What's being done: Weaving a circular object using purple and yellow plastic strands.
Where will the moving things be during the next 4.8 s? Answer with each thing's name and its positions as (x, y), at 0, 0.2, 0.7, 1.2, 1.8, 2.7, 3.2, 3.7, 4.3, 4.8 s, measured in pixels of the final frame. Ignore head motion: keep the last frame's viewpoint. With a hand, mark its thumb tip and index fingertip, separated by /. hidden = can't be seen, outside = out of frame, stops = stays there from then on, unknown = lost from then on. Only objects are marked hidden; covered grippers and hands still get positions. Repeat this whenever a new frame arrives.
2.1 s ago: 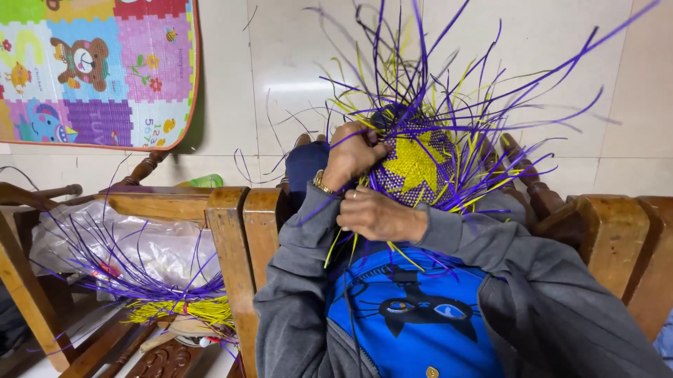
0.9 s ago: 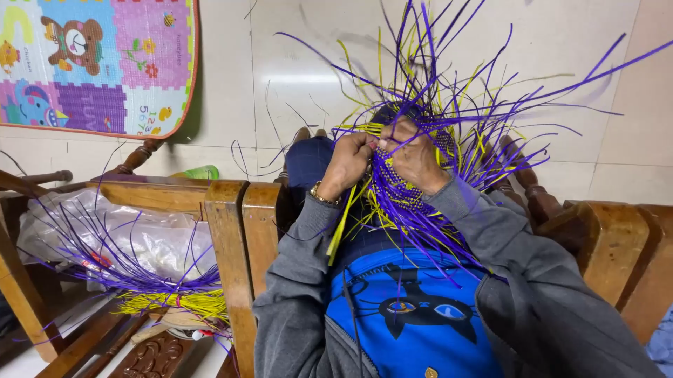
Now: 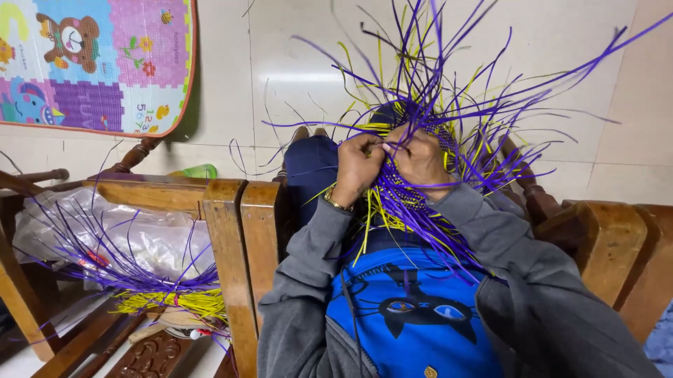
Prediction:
purple and yellow woven piece with star pattern: (416, 160) (417, 159) (425, 163) (420, 163) (423, 166) (410, 166) (417, 169) (412, 169) (397, 151) (409, 147)
left hand: (380, 147)/(384, 142) (376, 147)/(383, 146) (391, 150)/(392, 151) (388, 146)/(389, 143) (378, 155)/(383, 157) (384, 148)/(374, 161) (357, 150)/(357, 146) (396, 205)/(390, 197) (339, 170)/(348, 163) (367, 170)/(363, 168)
right hand: (389, 139)/(388, 146) (387, 156)/(387, 162) (394, 141)/(393, 141) (395, 140)/(393, 137) (403, 230)/(406, 237) (401, 106)/(413, 110) (395, 155)/(397, 151) (387, 152)/(390, 148) (456, 174)/(450, 162) (440, 185)/(437, 169)

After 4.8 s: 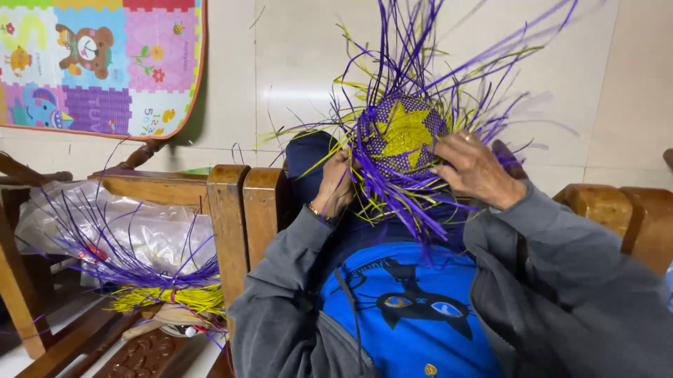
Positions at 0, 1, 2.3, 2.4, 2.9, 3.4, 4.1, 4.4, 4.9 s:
purple and yellow woven piece with star pattern: (405, 133) (404, 125) (404, 141) (404, 135) (416, 142) stops
left hand: (365, 158)/(361, 156) (370, 153)/(368, 156) (363, 149)/(364, 146) (365, 146)/(363, 144) (377, 148)/(384, 147) (386, 145)/(383, 137) stops
right hand: (433, 164)/(430, 150) (411, 177)/(399, 145) (385, 92)/(388, 80) (395, 100)/(396, 93) (379, 174)/(385, 141) (377, 164)/(389, 132) (381, 161)/(390, 132) (384, 145)/(384, 134) (394, 128)/(390, 133)

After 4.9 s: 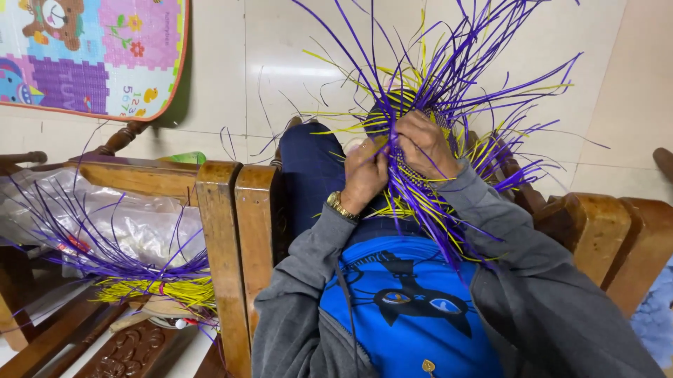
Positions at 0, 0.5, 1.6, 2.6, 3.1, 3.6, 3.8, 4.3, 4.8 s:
left hand: (386, 149)/(388, 142) (387, 139)/(391, 135) (389, 143)/(389, 135) (399, 143)/(407, 144) (395, 136)/(386, 108) (394, 141)/(390, 133) (401, 142)/(391, 146) (399, 140)/(391, 141) (405, 130)/(399, 125)
right hand: (397, 131)/(393, 136) (402, 143)/(389, 144) (394, 145)/(391, 124) (406, 142)/(393, 131) (404, 143)/(398, 128) (404, 129)/(401, 129) (404, 128)/(407, 129) (407, 132)/(404, 126) (411, 127)/(403, 126)

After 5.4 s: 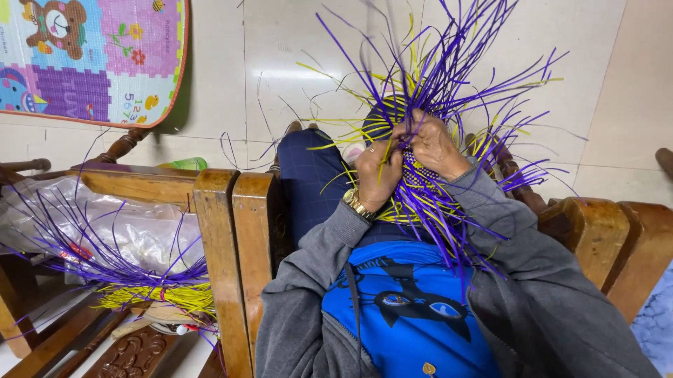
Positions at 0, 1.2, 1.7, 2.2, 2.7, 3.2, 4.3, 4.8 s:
left hand: (396, 148)/(397, 145) (398, 141)/(390, 145) (382, 150)/(383, 147) (379, 150)/(386, 149) (384, 155)/(388, 155) (380, 154)/(385, 151) (385, 155)/(383, 161) (387, 150)/(389, 153)
right hand: (410, 133)/(393, 135) (354, 214)/(356, 216) (390, 177)/(390, 168) (393, 140)/(392, 143) (400, 165)/(397, 170) (389, 141)/(384, 140) (386, 158)/(388, 164) (392, 147)/(384, 152)

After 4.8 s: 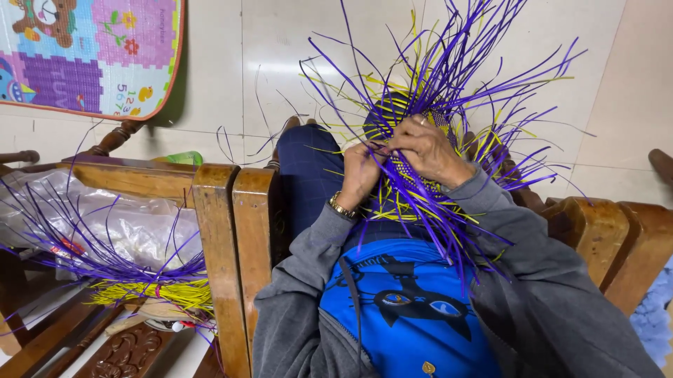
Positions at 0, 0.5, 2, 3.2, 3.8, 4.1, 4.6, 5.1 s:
left hand: (389, 147)/(390, 149) (386, 143)/(387, 146) (379, 141)/(385, 145) (368, 140)/(368, 153) (369, 142)/(365, 156) (380, 142)/(378, 153) (386, 135)/(389, 142) (394, 140)/(389, 142)
right hand: (394, 143)/(387, 149) (395, 134)/(391, 134) (398, 155)/(396, 160) (364, 214)/(364, 224) (362, 213)/(360, 224) (360, 215)/(362, 224) (366, 217)/(351, 225) (394, 160)/(385, 154)

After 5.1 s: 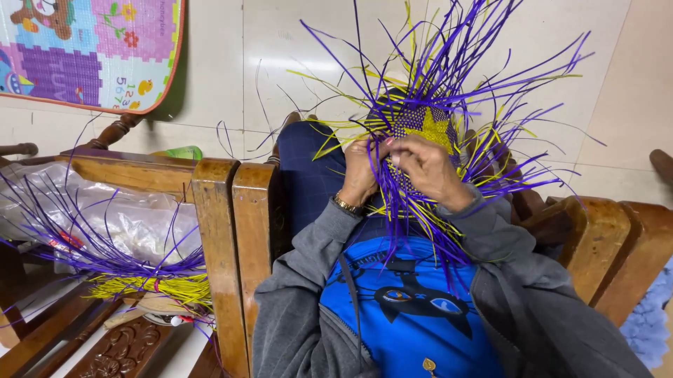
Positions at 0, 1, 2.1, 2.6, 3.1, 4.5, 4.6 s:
left hand: (396, 136)/(392, 138) (384, 136)/(387, 136) (380, 149)/(386, 153) (387, 154)/(389, 156) (386, 156)/(383, 155) stops
right hand: (396, 157)/(387, 150) (385, 148)/(385, 147) (392, 135)/(392, 141) (398, 171)/(398, 174) (394, 160)/(388, 160) (389, 153)/(384, 160) (387, 149)/(389, 161)

